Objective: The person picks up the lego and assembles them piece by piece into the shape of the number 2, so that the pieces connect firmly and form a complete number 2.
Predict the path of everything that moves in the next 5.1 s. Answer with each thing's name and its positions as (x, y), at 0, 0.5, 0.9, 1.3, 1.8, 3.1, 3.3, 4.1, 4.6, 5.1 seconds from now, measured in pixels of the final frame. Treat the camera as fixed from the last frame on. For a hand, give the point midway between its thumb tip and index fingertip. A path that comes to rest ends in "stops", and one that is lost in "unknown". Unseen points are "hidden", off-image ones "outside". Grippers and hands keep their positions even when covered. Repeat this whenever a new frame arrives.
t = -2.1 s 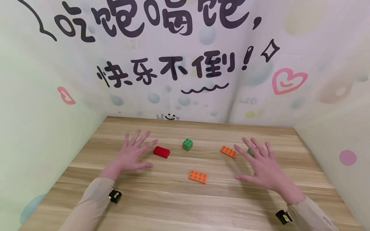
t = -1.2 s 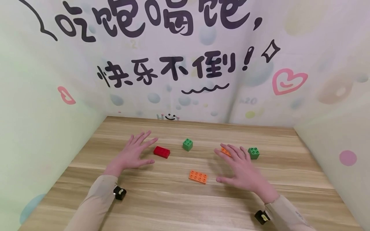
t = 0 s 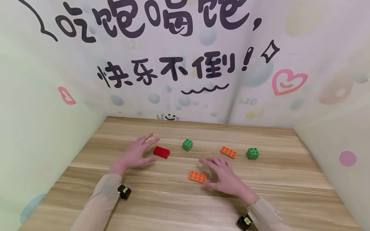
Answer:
left hand: (158, 149) (162, 146) (166, 144) (170, 144) (173, 143) (188, 142) stops
right hand: (201, 173) (199, 176) (199, 178) (199, 177) (200, 178) (204, 178) (206, 179) stops

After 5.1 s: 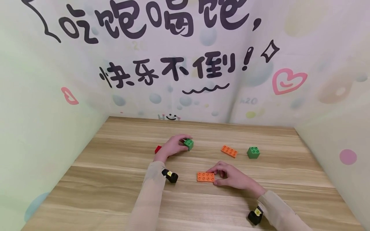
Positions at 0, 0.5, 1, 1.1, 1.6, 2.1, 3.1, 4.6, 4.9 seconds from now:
square green lego brick: (188, 144) (188, 145) (188, 146) (188, 146) (188, 150) (189, 155) (194, 162) (197, 171) (198, 172)
left hand: (190, 143) (189, 144) (190, 146) (190, 146) (190, 150) (191, 155) (194, 161) (198, 171) (199, 171)

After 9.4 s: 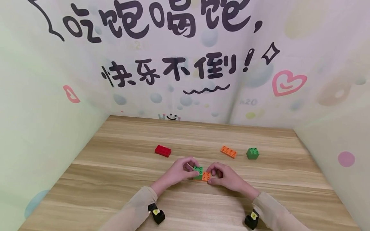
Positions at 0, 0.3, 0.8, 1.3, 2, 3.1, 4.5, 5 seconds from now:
left hand: (199, 170) (199, 170) (199, 170) (198, 166) (188, 154) (166, 143) (162, 148) (161, 151)

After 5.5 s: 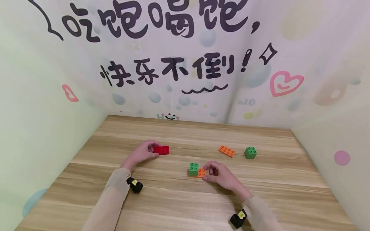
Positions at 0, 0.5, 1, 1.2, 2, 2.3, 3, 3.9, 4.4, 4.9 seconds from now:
long red lego brick: (161, 150) (161, 151) (166, 149) (170, 149) (184, 151) (188, 153) (193, 154) (197, 160) (198, 163) (198, 164)
left hand: (160, 151) (160, 152) (164, 151) (167, 149) (181, 152) (185, 153) (189, 154) (194, 159) (196, 162) (196, 163)

